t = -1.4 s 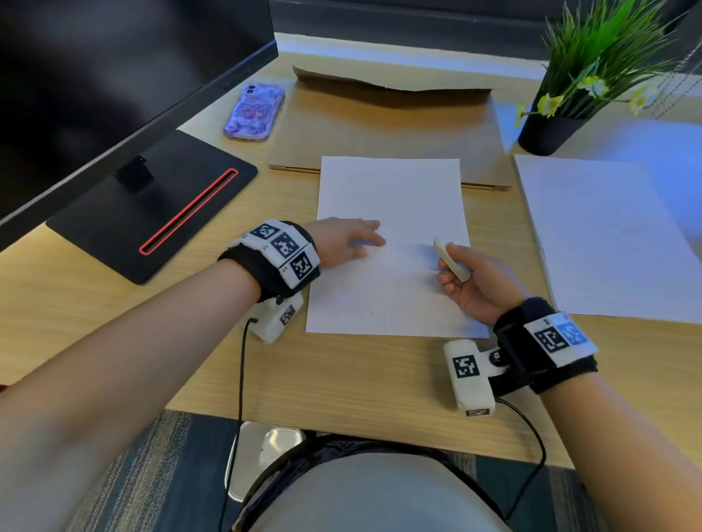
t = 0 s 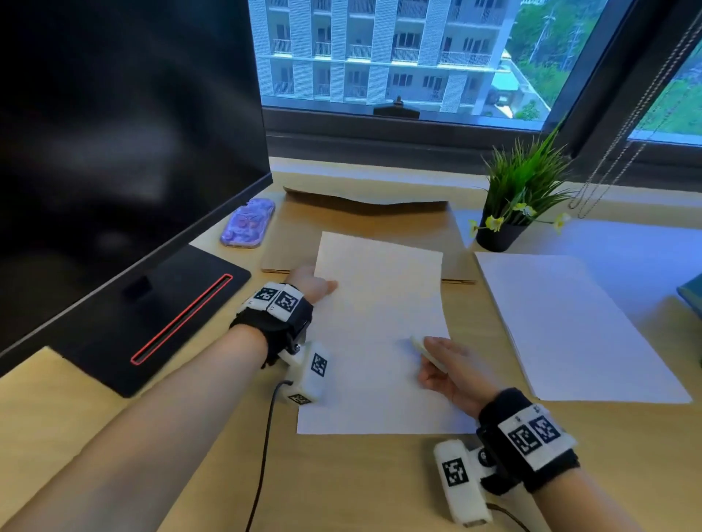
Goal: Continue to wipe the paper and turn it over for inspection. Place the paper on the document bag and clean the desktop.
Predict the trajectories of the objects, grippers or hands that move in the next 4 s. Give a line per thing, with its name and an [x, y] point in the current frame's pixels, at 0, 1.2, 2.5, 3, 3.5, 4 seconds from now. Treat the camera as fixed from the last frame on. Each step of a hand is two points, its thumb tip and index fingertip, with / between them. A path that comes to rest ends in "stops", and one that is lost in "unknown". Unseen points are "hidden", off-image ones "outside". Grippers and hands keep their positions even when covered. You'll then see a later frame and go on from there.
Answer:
white paper sheet: [378, 335] [371, 232] [401, 243] [395, 252] [361, 240] [352, 268]
white stick eraser: [426, 351] [490, 271] [493, 278] [489, 291] [453, 305] [425, 300]
left hand: [335, 282]/[325, 280] [296, 248]/[305, 232] [316, 320]/[310, 286] [268, 266]/[275, 260] [290, 283]/[298, 270] [295, 299]/[303, 283]
right hand: [425, 337]/[417, 349] [441, 267]/[474, 288] [453, 271]/[475, 288] [448, 286]/[470, 301] [408, 309]/[440, 319] [406, 274]/[381, 301]

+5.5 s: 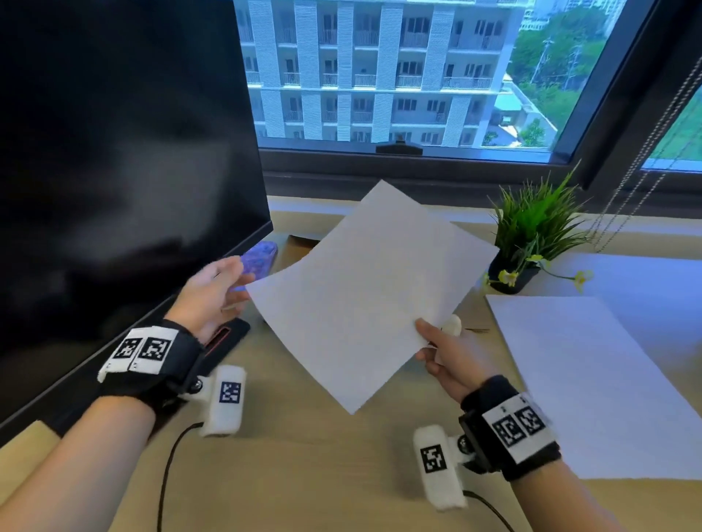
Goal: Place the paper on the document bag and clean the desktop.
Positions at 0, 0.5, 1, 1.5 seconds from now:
white paper sheet: [371, 291] [384, 288] [375, 301] [363, 276]
white stick eraser: [451, 327] [416, 336] [414, 352] [438, 307]
left hand: [242, 263]/[248, 261] [303, 325]/[298, 297] [312, 317]/[309, 297] [290, 288]/[299, 274]
right hand: [415, 322]/[417, 326] [388, 331]/[386, 328] [387, 337]/[386, 337] [435, 331]/[428, 322]

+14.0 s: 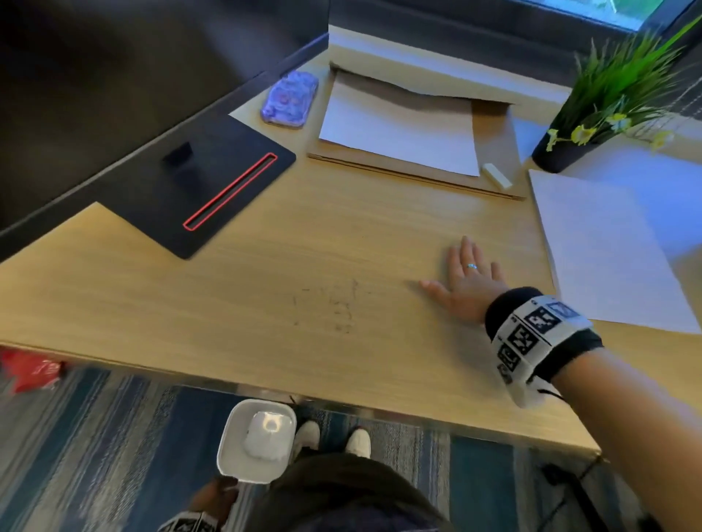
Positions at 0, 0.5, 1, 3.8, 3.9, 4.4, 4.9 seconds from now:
dark eraser crumbs: [335, 305] [319, 309] hidden [313, 328] stops
right hand: [417, 283]/[449, 247] [343, 327]/[360, 269] unknown

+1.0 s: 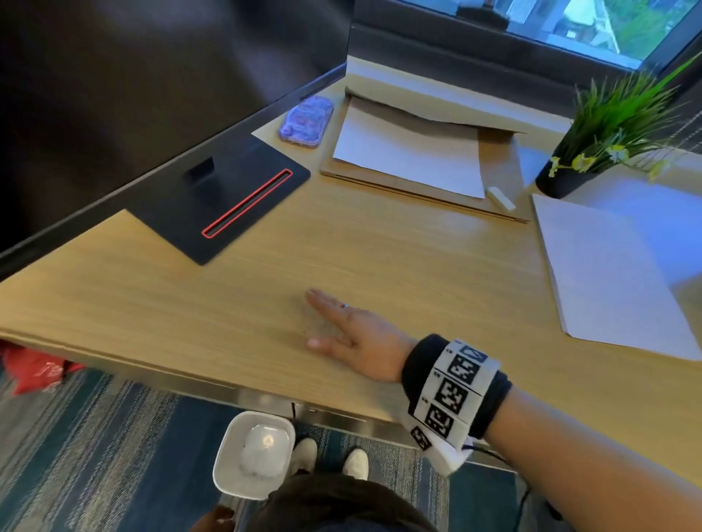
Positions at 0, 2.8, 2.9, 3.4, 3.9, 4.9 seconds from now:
dark eraser crumbs: hidden [322, 334] [322, 334] [322, 334] [322, 334] [293, 343]

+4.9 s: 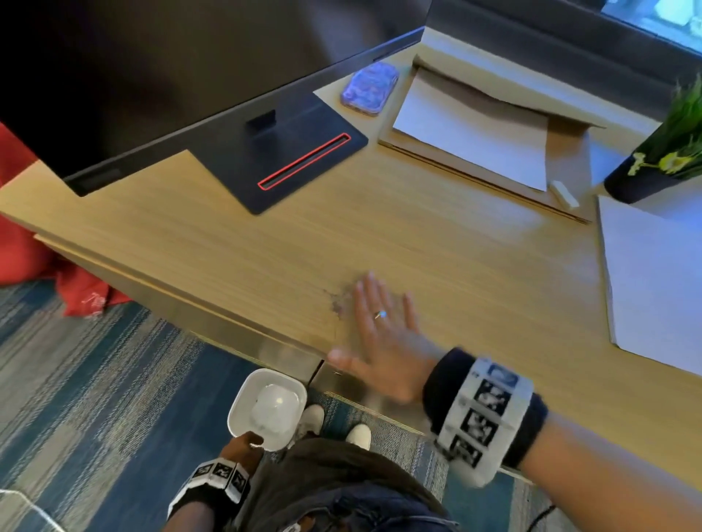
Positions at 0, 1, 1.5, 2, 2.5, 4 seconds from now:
dark eraser crumbs: [337, 302] [302, 331] hidden hidden hidden hidden
left hand: [258, 447]/[256, 437] [254, 459]/[253, 446] [260, 463]/[261, 450] [263, 465]/[259, 458] [260, 451]/[258, 441] [252, 459]/[253, 449]
right hand: [325, 349]/[361, 282] [293, 359]/[331, 294] [300, 350]/[288, 286] [303, 323]/[325, 260] [262, 375]/[258, 376] [255, 385]/[236, 371]

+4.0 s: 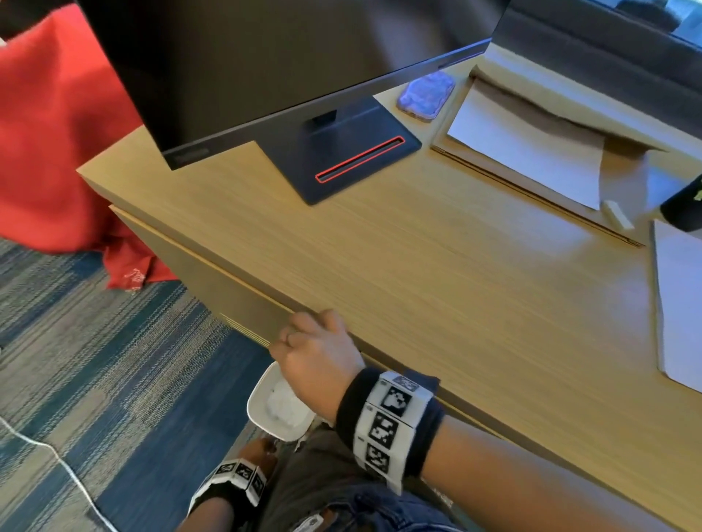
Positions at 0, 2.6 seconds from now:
left hand: [275, 441]/[276, 433] [267, 431]/[265, 423]

